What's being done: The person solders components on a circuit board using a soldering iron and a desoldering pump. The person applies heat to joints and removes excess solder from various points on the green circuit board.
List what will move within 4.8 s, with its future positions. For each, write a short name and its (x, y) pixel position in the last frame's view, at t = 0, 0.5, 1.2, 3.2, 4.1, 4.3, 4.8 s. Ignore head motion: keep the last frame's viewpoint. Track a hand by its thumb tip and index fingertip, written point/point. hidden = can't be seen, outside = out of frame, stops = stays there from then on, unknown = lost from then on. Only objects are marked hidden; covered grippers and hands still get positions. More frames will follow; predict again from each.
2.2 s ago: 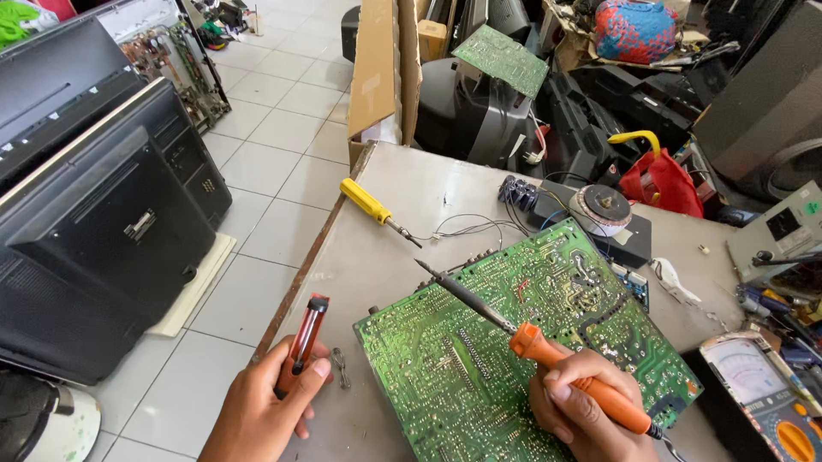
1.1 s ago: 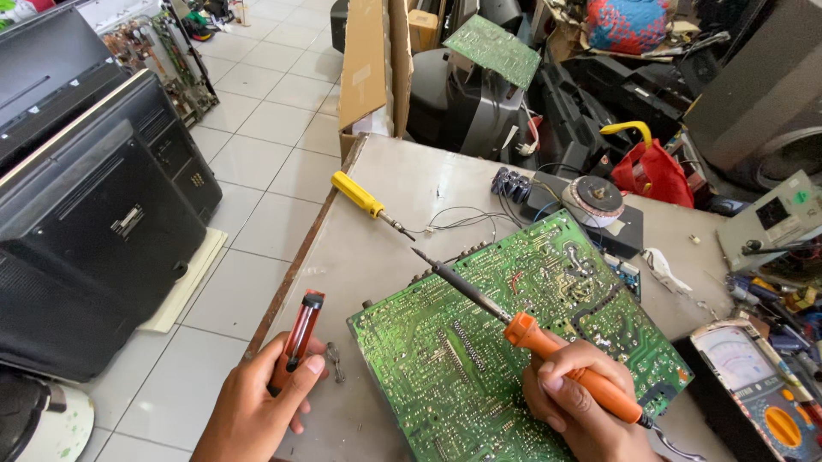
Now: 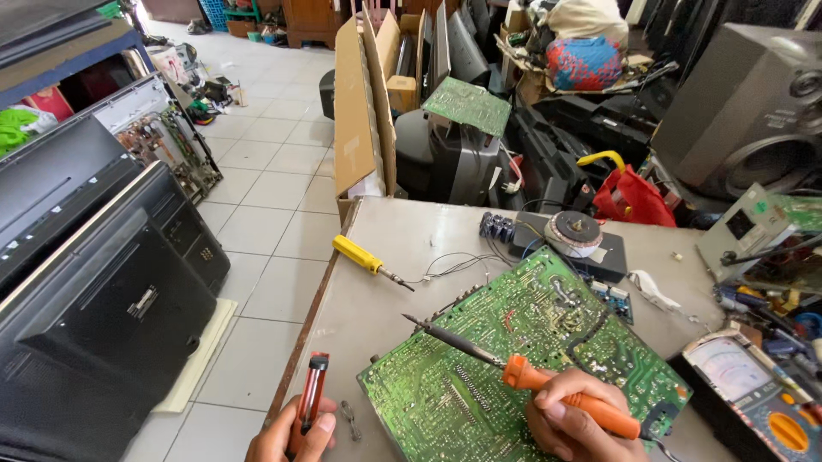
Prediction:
orange-handled soldering iron: (520, 373) (523, 371) (523, 369) (522, 366) (549, 388) stops
right hand: (553, 405)/(539, 402) (545, 400)/(538, 405) (553, 401)/(543, 404) (545, 396)/(542, 401) (596, 357)/(587, 394) (596, 362)/(589, 400) (592, 363)/(585, 400)

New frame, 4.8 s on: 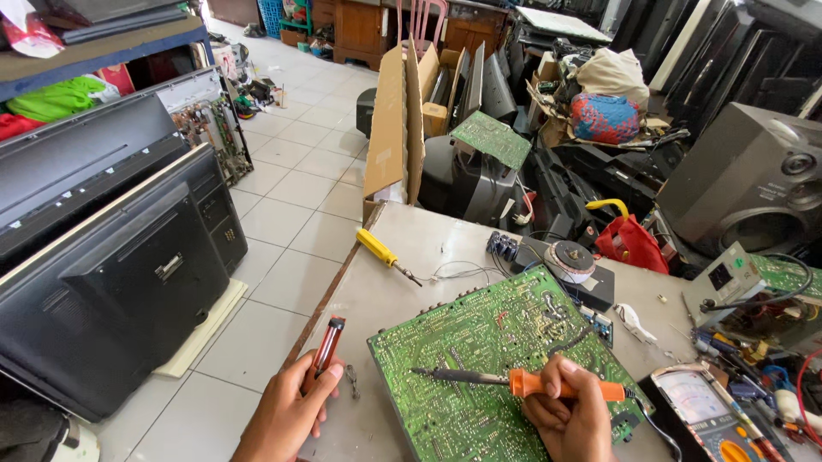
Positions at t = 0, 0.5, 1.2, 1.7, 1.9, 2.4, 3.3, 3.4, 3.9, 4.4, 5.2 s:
red and black desoldering pump: (313, 377) (275, 379) (277, 394) (277, 391) (277, 393) (277, 397) (271, 397) (271, 394) (240, 396) (242, 403) (260, 396)
left hand: (338, 365)/(345, 379) (271, 349)/(283, 325) (269, 362)/(278, 344) (269, 360)/(279, 343) (269, 361)/(280, 345) (270, 364)/(281, 348) (252, 369)/(266, 328) (254, 371)/(261, 331) (179, 384)/(223, 380) (148, 422)/(240, 415) (177, 392)/(256, 389)

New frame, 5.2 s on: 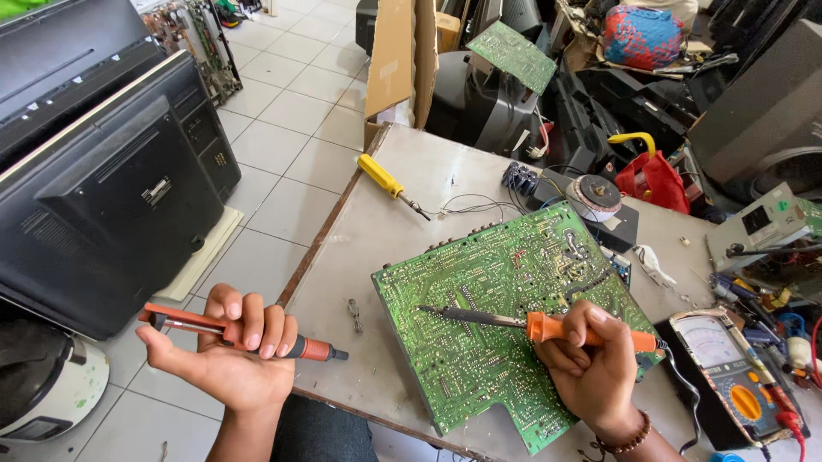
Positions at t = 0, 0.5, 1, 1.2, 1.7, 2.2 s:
left hand: (141, 330)/(238, 326) (132, 356)/(235, 344) (134, 361)/(236, 345) (135, 375)/(241, 352) (151, 368)/(246, 351) (147, 377)/(246, 356)

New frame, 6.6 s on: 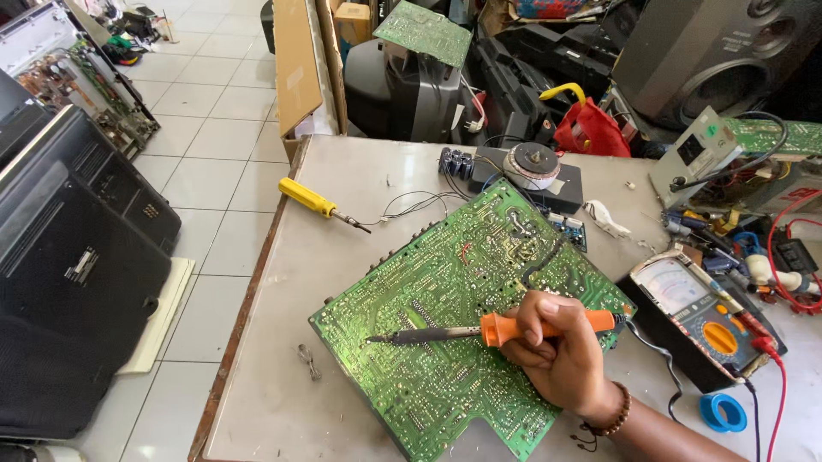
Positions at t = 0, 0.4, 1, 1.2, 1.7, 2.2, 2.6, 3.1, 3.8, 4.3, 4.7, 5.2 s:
red and black desoldering pump: hidden outside (233, 415) (238, 421) (236, 442) outside (107, 443) (117, 415) (265, 456) (241, 442) (248, 433) (258, 430)

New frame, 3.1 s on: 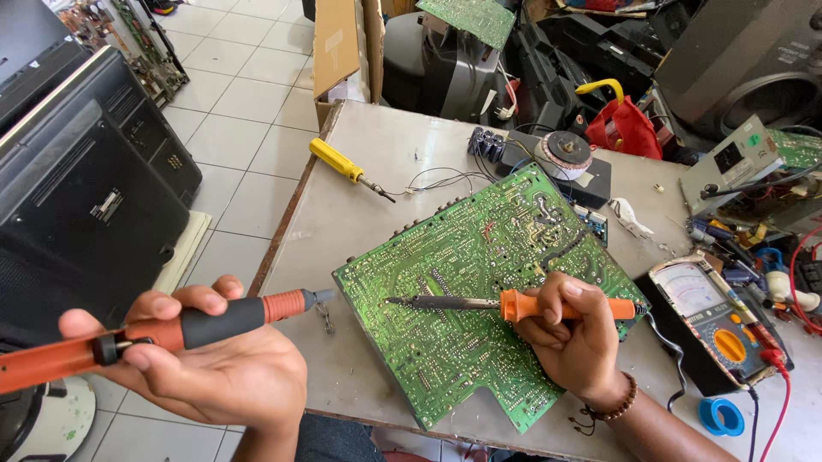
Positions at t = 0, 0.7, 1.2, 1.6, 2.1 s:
red and black desoldering pump: (161, 334) (298, 386) (274, 373) (282, 364) (293, 362)
left hand: (133, 350)/(71, 321) (308, 407)/(240, 420) (277, 389)/(228, 386) (286, 381)/(237, 377) (295, 383)/(247, 378)

